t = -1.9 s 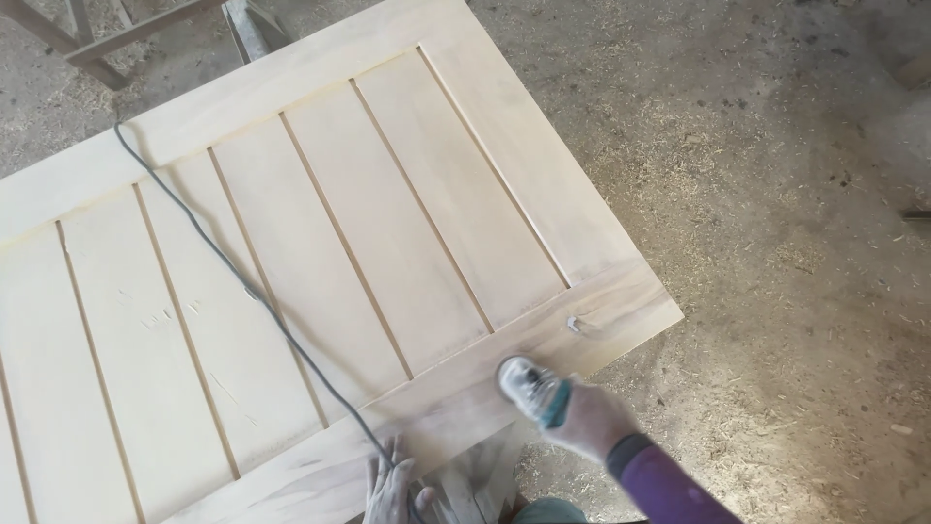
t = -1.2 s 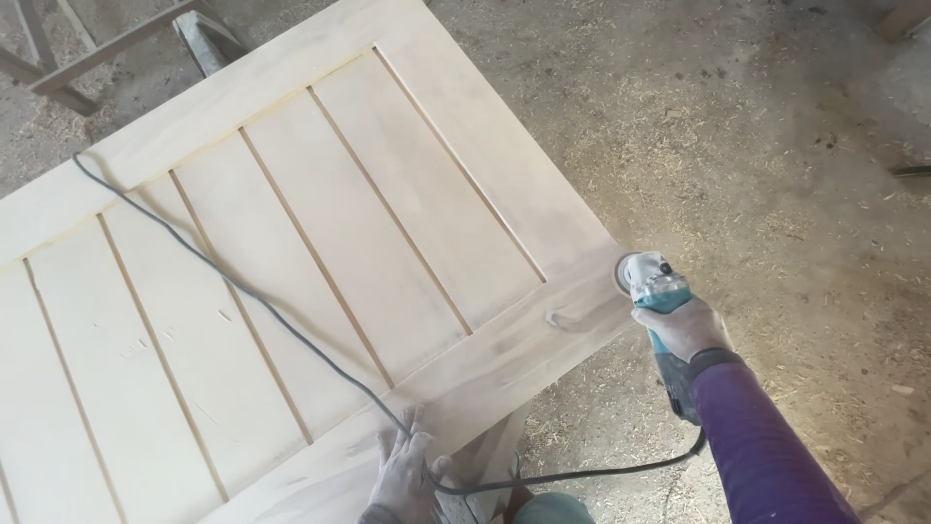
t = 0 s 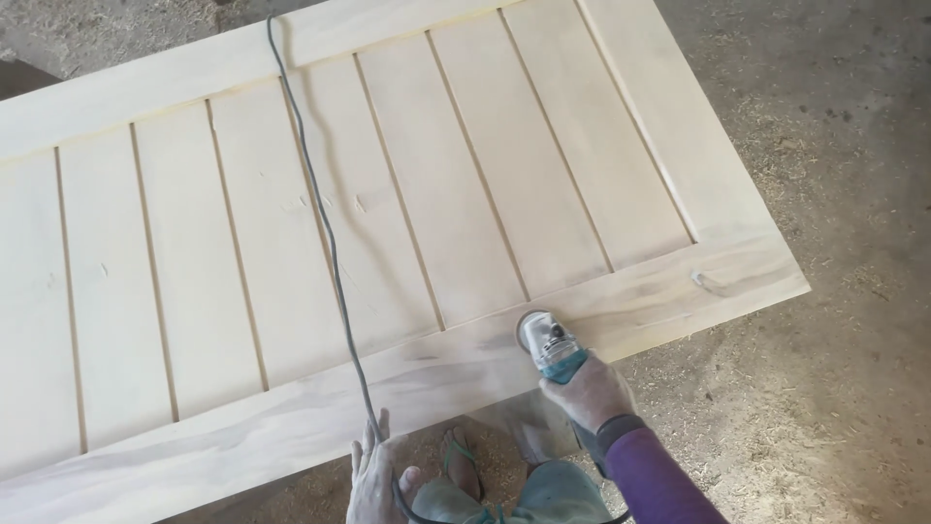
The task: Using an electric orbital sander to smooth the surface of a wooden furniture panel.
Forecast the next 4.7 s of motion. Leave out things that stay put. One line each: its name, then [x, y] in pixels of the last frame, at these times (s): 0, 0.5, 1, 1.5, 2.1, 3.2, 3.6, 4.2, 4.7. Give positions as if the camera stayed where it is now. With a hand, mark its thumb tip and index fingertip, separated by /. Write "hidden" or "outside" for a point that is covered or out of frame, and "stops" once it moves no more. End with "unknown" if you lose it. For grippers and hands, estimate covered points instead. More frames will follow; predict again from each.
teal and silver corded sander: [563, 364] [480, 409] [613, 370] [720, 345] [839, 302] [677, 359] [621, 377] [411, 422] [526, 359]
left hand: [419, 468]/[401, 436] [410, 446]/[395, 424] [509, 420]/[489, 389] [548, 404]/[536, 362] [548, 398]/[539, 351] [503, 430]/[479, 396] [466, 444]/[445, 411] [336, 439]/[327, 412] [414, 446]/[394, 414]
right hand: [544, 383]/[575, 368] [485, 436]/[504, 403] [600, 392]/[627, 372] [698, 361]/[719, 348] [804, 300]/[826, 309] [654, 370]/[674, 363] [597, 392]/[628, 381] [414, 450]/[440, 424] [512, 387]/[539, 358]

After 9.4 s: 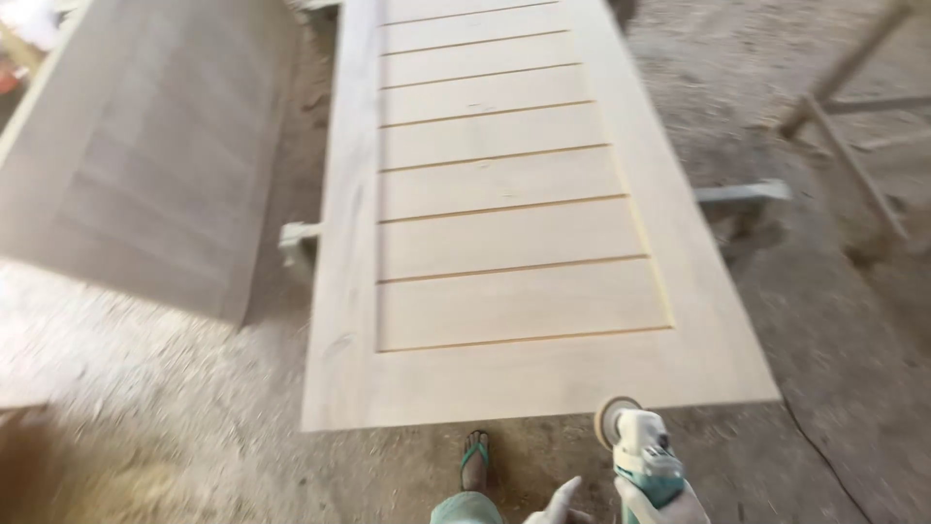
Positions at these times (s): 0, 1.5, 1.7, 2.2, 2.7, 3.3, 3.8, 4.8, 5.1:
teal and silver corded sander: hidden [494, 411] [525, 405] [637, 388] [671, 367] [527, 371] [419, 378] [563, 419] [643, 423]
left hand: [573, 512]/[579, 480] [535, 474]/[523, 436] [564, 472]/[553, 437] [677, 446]/[665, 426] [693, 442]/[662, 409] [554, 438]/[519, 400] [449, 436]/[422, 407] [605, 475]/[593, 443] [688, 481]/[674, 448]

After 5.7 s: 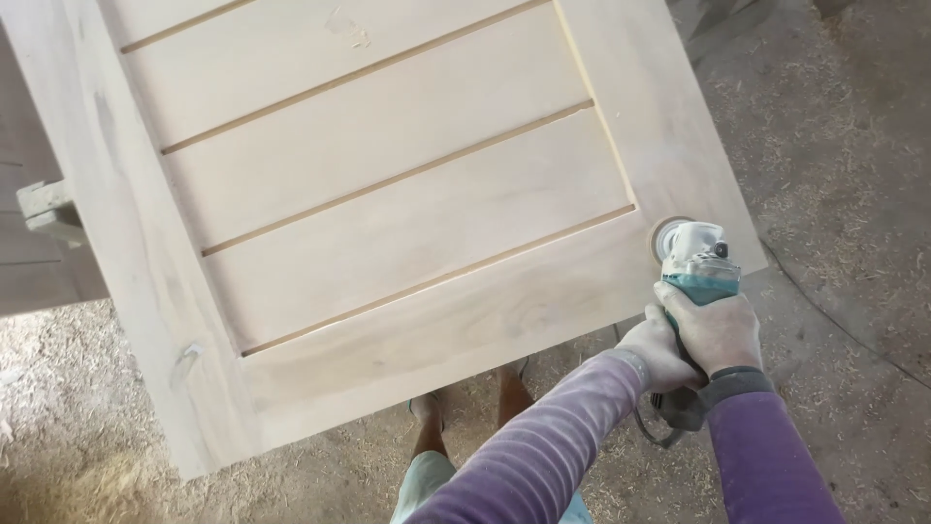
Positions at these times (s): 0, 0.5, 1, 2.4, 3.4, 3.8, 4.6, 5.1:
teal and silver corded sander: [701, 284] [563, 332] [409, 387] [511, 406] [717, 327] [609, 375] [348, 454] [292, 428]
left hand: [708, 383]/[652, 314] [591, 431]/[546, 361] [447, 480]/[408, 414] [565, 485]/[549, 431] [734, 433]/[675, 359] [636, 479]/[586, 401] outside/[381, 465] [309, 508]/[282, 474]
right hand: [656, 294]/[689, 303] [526, 345]/[567, 333] [368, 414]/[422, 391] [478, 432]/[532, 404] [679, 334]/[708, 344] [571, 387]/[622, 379] [315, 491]/[367, 453] [276, 466]/[318, 423]

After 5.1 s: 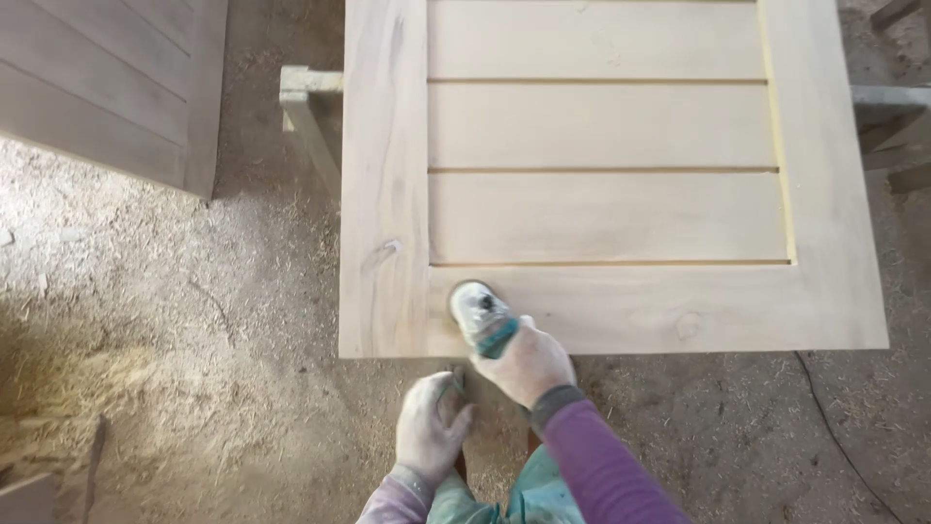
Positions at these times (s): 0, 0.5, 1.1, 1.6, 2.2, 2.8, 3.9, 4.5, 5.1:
teal and silver corded sander: [495, 333] [726, 370] [619, 224] [504, 87] [491, 18] [464, 12] [498, 107] [643, 99] [595, 91]
left hand: [475, 410]/[452, 375] [516, 312]/[481, 268] [616, 295]/[588, 255] [536, 132]/[484, 117] [526, 65]/[471, 54] [499, 55]/[451, 47] [554, 128]/[503, 138] [694, 118]/[626, 121] [628, 119]/[583, 120]
right hand: [476, 359]/[512, 338] [696, 377]/[726, 373] [595, 226]/[611, 226] [478, 92]/[512, 103] [468, 27]/[497, 45] [439, 19]/[478, 33] [475, 118]/[518, 120] [617, 107]/[653, 118] [567, 95]/[599, 104]

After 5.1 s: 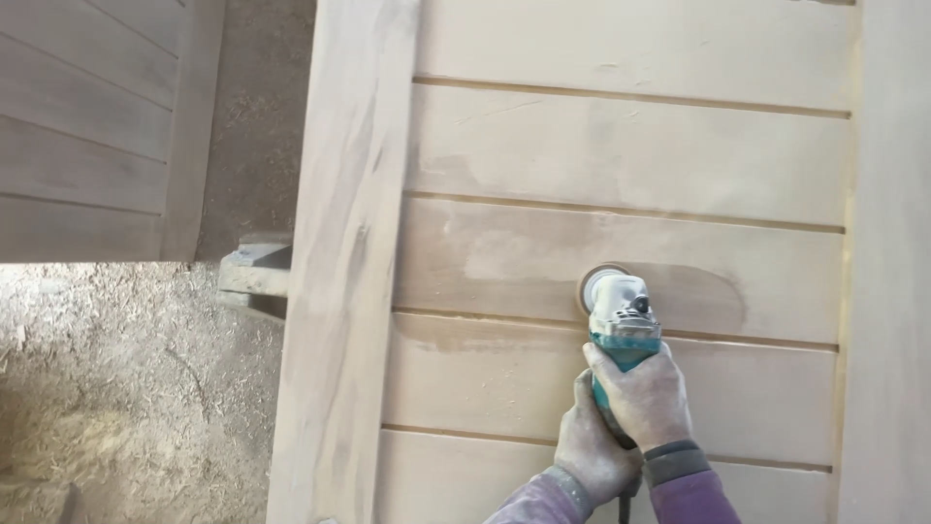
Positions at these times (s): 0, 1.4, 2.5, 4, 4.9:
teal and silver corded sander: [626, 346] [648, 346] [586, 350] [494, 333] [655, 329]
left hand: [661, 440]/[605, 374] [724, 435]/[645, 383] [623, 447]/[572, 388] [556, 406]/[503, 371] [667, 425]/[616, 368]
right hand: [590, 347]/[630, 346] [614, 359]/[667, 351] [552, 358]/[597, 359] [465, 351]/[524, 337] [625, 328]/[655, 338]

